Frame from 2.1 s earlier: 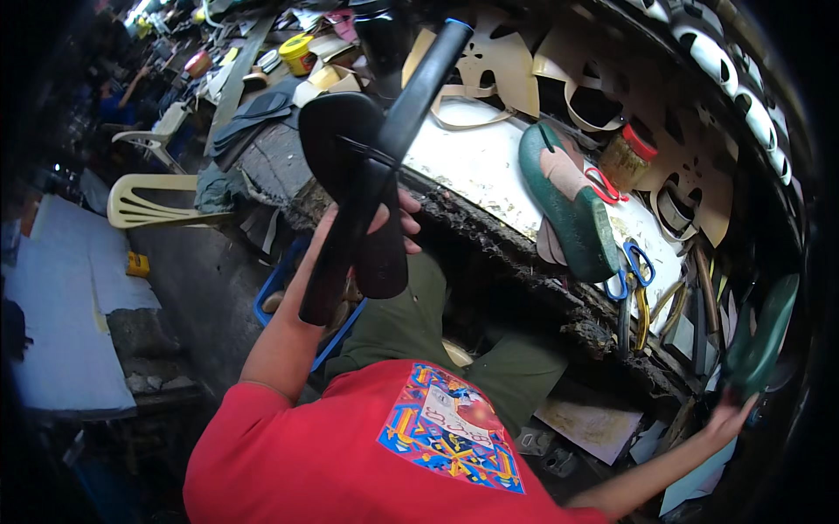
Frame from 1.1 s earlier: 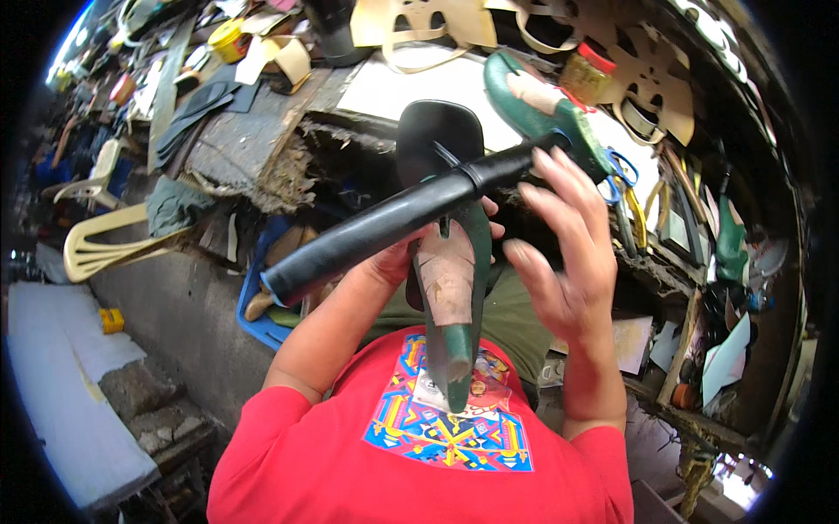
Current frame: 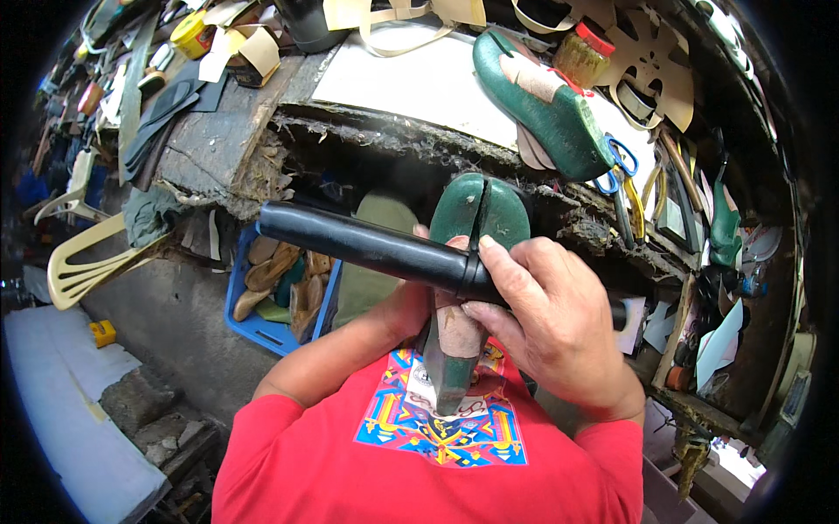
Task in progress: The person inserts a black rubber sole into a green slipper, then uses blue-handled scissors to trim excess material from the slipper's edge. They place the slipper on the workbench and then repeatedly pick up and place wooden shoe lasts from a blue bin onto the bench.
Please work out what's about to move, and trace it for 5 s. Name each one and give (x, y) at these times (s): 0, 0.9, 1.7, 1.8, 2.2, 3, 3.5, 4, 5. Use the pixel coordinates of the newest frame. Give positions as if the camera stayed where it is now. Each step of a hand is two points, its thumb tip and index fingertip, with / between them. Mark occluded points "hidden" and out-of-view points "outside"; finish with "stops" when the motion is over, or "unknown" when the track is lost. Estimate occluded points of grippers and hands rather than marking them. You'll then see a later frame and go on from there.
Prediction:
black sandal insole with padded strap: (459, 269) (462, 273) (465, 252) (461, 241) (480, 220) (438, 167) (415, 322) (438, 303) (461, 320)
green shoe last with tan patch: (461, 308) (478, 294) (474, 293) (468, 288) (479, 273) (434, 267) (425, 278) (437, 264) (472, 284)
red rubber band: (572, 84) (572, 84) (572, 84) (572, 84) (572, 84) (572, 84) (572, 84) (560, 116) (517, 213)
left hand: (416, 220)/(486, 236) (433, 251)/(469, 241) (423, 249)/(477, 224) (425, 274)/(472, 231) (447, 308)/(506, 284) (371, 225)/(461, 257) (431, 343)/(411, 192) (441, 326)/(442, 218) (463, 351)/(454, 205)
right hand: (490, 317)/(484, 246) (500, 232)/(497, 220) (526, 297)/(500, 264) (522, 290)/(495, 253) (546, 281)/(521, 241) (436, 381)/(406, 393) (414, 329)/(434, 185) (543, 76)/(542, 73) (524, 222)/(520, 182)

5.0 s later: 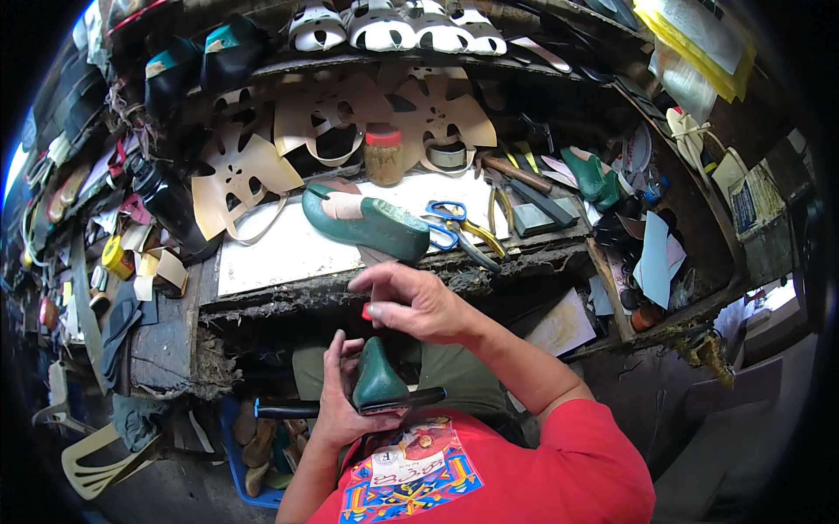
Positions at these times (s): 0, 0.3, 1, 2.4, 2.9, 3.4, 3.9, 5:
black sandal insole with padded strap: (387, 405) (387, 404) (392, 393) (273, 393) (288, 386) (333, 382) (335, 364) (342, 374)
green shoe last with tan patch: (379, 376) (385, 374) (382, 363) (337, 390) (337, 414) (358, 403) (356, 392) (354, 399)
red rubber band: (368, 312) (353, 333) (361, 328) (374, 391) (382, 468) (397, 477) (389, 469) (383, 471)
left hand: (402, 426)/(338, 330) (407, 424)/(335, 321) (404, 408)/(340, 322) (307, 419)/(338, 393) (308, 408)/(316, 366) (302, 350)/(337, 337) (334, 352)/(341, 330) (300, 438)/(331, 416)
right hand: (376, 315)/(357, 291) (358, 330)/(335, 310) (368, 312)/(347, 296) (397, 423)/(373, 369) (317, 369)/(269, 350) (379, 380)/(328, 369) (378, 374)/(355, 335) (417, 372)/(402, 374)

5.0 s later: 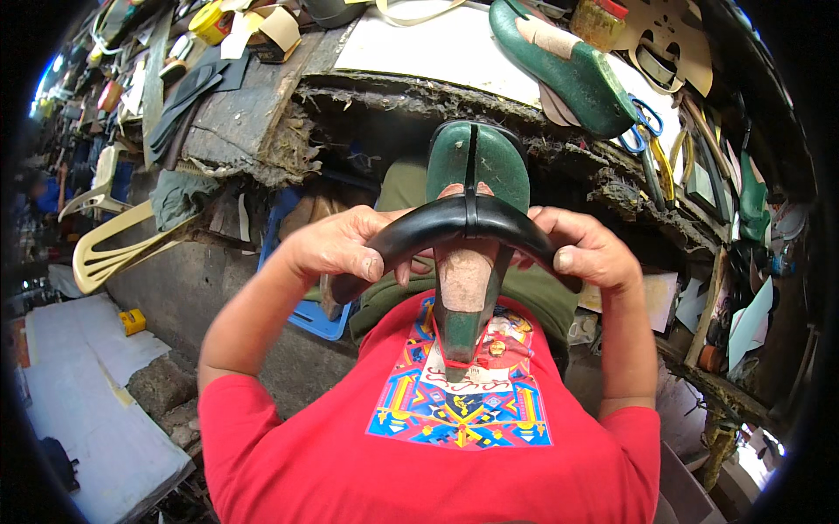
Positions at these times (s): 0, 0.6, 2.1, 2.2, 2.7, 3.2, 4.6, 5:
black sandal insole with padded strap: (469, 216) (477, 199) (518, 369) (517, 366) (535, 225) (489, 219) (479, 222) (474, 213)
green shoe last with tan patch: (468, 255) (476, 244) (548, 328) (546, 327) (523, 260) hidden hidden hidden
red rubber band: (456, 363) (468, 353) (435, 342) (435, 339) (451, 259) (460, 205) stops
left hand: (376, 277)/(421, 260) (402, 258)/(454, 226) (471, 319)/(523, 294) (466, 314)/(527, 288) (485, 238)/(473, 135) (477, 241)/(478, 148) (467, 236)/(479, 179) (472, 232)/(475, 180)
right hand: (562, 264)/(531, 253) (536, 267)/(505, 249) (558, 314)/(505, 295) (562, 311)/(504, 279) (486, 279)/(492, 264) (500, 198)/(498, 185) (490, 212)/(485, 196) (483, 222)/(483, 209)

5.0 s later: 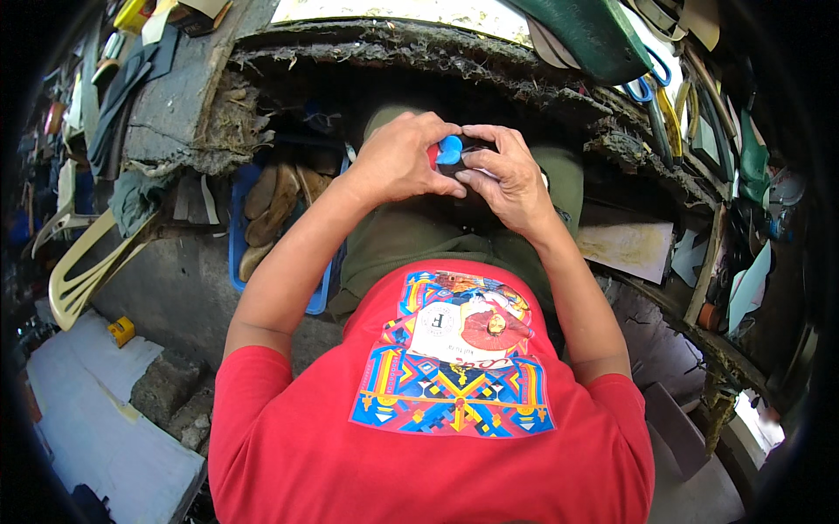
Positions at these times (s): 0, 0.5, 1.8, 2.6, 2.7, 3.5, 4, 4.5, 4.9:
black sandal insole with padded strap: (455, 170) (462, 168) (498, 175) (490, 161) stops
blue-handled scissors: (650, 89) (650, 89) (553, 207) (516, 185) stops
right hand: (467, 180)/(466, 165) (495, 169)/(497, 155) (551, 237)/(570, 217) (521, 219)/(547, 181) (520, 218)/(546, 182) (518, 212)/(545, 185) (516, 206)/(543, 175) (527, 202)/(554, 184) (522, 200)/(545, 180)

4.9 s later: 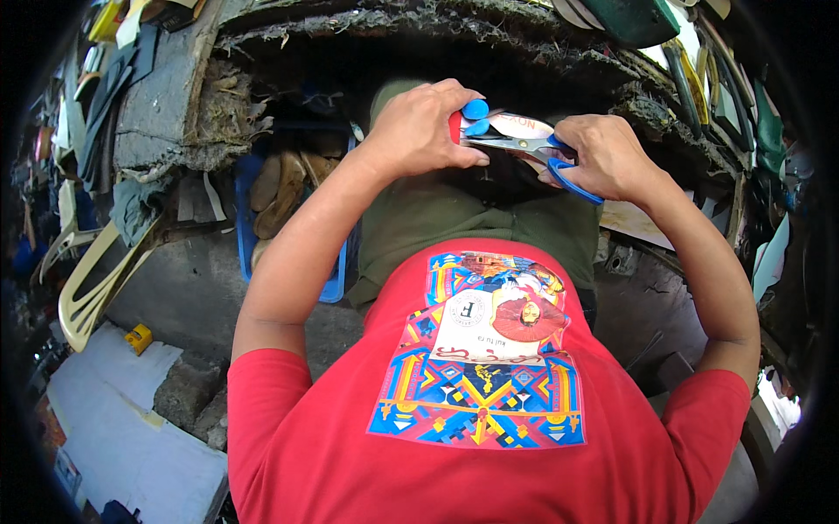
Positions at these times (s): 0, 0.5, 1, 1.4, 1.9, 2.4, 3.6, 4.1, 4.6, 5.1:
black sandal insole with padded strap: (511, 128) (514, 144) (520, 151) (537, 152) (543, 147) (545, 149) stops
green shoe last with tan patch: hidden (508, 172) (464, 148) (427, 131) (428, 127) (431, 128) (436, 129) stops
blue-handled scissors: (537, 149) (580, 185) (558, 192) (551, 191) (559, 189) (566, 190) (566, 195) (565, 200) (568, 206) (616, 212)
left hand: (478, 157)/(476, 100) (486, 170)/(476, 103) (490, 144)/(490, 132) (528, 174)/(512, 135) (526, 170)/(520, 135) (527, 170)/(525, 145) stops
right hand: (548, 171)/(570, 149) (570, 213)/(593, 207) (546, 216)/(562, 217) (536, 212)/(545, 219) (542, 216)/(565, 200) (551, 222)/(577, 227) (553, 224)/(583, 229) (548, 224)/(579, 229) (552, 224)/(582, 233) (590, 228)/(608, 247)

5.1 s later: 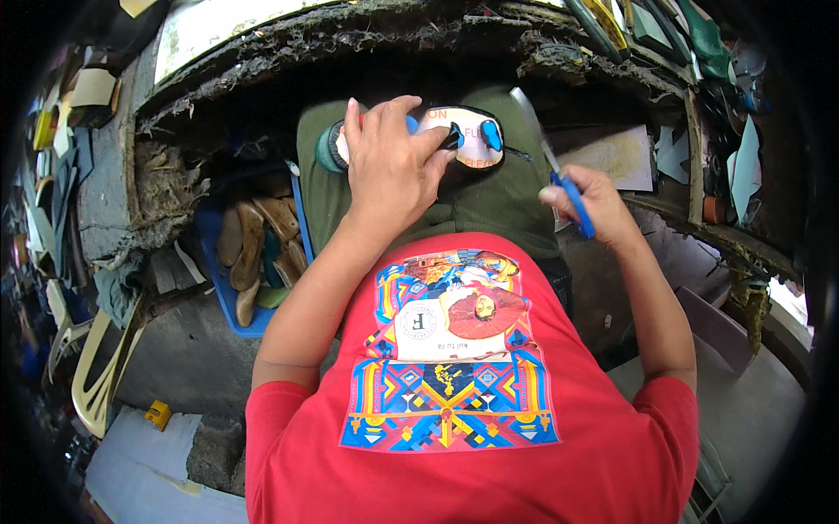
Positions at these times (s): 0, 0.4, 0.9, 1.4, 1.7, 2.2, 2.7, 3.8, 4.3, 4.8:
black sandal insole with padded strap: (461, 138) (457, 132) (412, 142) (398, 145) (411, 139) (402, 161) (409, 172) (443, 159) (448, 160) (448, 151)
green shoe last with tan patch: (332, 148) (332, 144) (326, 141) hidden hidden hidden (418, 171) stops
blue-handled scissors: (556, 170) (497, 130) (428, 124) (409, 122) (434, 98) (398, 114) (454, 100) (504, 133) (503, 129) (497, 122)
left hand: (443, 154)/(440, 131) (444, 156)/(427, 125) (415, 167)/(402, 96) (417, 168)/(386, 77) (422, 168)/(381, 76) (422, 197)/(388, 97) (415, 147)/(419, 127) (460, 98)/(460, 104) (456, 92)/(458, 106) (448, 93)/(450, 105)
right hand: (532, 195)/(559, 208) (484, 165)/(501, 150) (431, 147)/(437, 129) (413, 145)/(420, 119) (429, 132)/(438, 99) (418, 132)/(416, 106) (424, 130)/(436, 113) (493, 165)/(534, 156) (488, 156)/(531, 148) (483, 150)/(527, 142)

